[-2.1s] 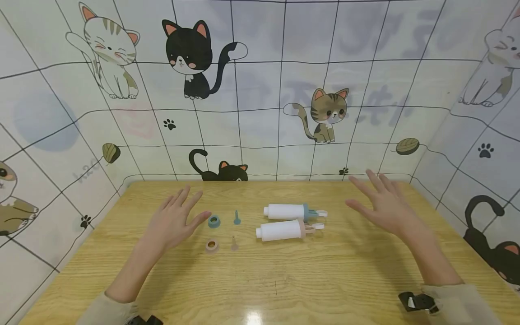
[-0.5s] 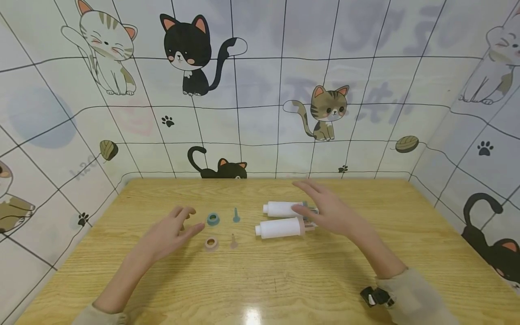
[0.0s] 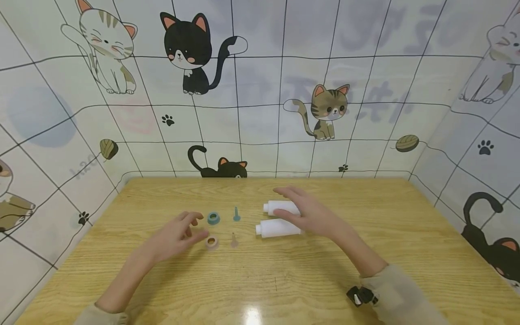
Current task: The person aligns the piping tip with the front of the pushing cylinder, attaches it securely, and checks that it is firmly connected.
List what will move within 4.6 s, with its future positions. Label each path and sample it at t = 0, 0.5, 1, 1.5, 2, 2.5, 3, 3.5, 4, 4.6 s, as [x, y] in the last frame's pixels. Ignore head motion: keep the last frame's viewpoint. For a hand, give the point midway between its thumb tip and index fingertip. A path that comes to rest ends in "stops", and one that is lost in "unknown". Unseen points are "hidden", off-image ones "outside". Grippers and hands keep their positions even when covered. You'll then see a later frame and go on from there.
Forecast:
pink screw collar ring: [211, 243] [211, 243] [211, 243] [214, 242] [214, 242] [215, 240] [217, 234] [221, 224] [228, 216] [236, 211]
thin pink piping tip: [234, 240] [234, 240] [234, 240] [234, 240] [233, 241] [234, 238] [234, 231] [242, 224] [247, 215] [253, 212]
left hand: [209, 225] [217, 232] [219, 239] [221, 242] [221, 245] [221, 242] [224, 237] [229, 226] [233, 220] [240, 213]
right hand: [277, 201] [258, 213] [245, 225] [236, 233] [236, 237] [236, 233] [238, 228] [244, 223] [247, 216] [254, 215]

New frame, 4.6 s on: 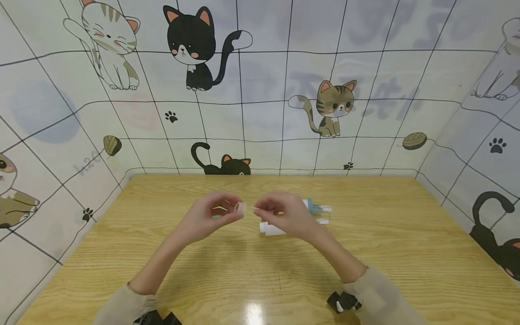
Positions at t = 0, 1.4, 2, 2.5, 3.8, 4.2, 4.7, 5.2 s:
pink screw collar ring: [241, 209] [246, 211] [248, 212] [248, 212] [251, 214] [252, 215] stops
thin pink piping tip: [258, 210] [252, 213] [253, 215] [249, 213] [242, 214] stops
left hand: [244, 211] [248, 215] [250, 215] [249, 216] [254, 218] stops

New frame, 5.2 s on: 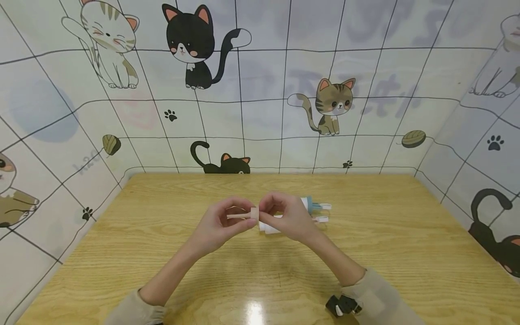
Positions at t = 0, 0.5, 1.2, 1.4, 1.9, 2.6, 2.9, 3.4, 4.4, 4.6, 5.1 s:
right hand: [261, 215] [261, 214] [269, 206] [272, 205] [283, 207] [298, 211] [301, 213] [303, 217] [299, 232] [300, 233] [303, 228]

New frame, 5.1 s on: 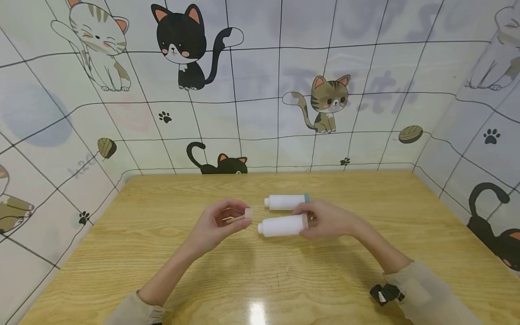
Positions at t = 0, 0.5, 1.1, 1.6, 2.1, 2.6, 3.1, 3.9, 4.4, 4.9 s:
white cylinder with pink plunger: [288, 225] [292, 212] [295, 205] [294, 206] [292, 211] [291, 213] stops
right hand: [301, 227] [304, 215] [308, 210] [308, 210] [307, 214] [306, 217] stops

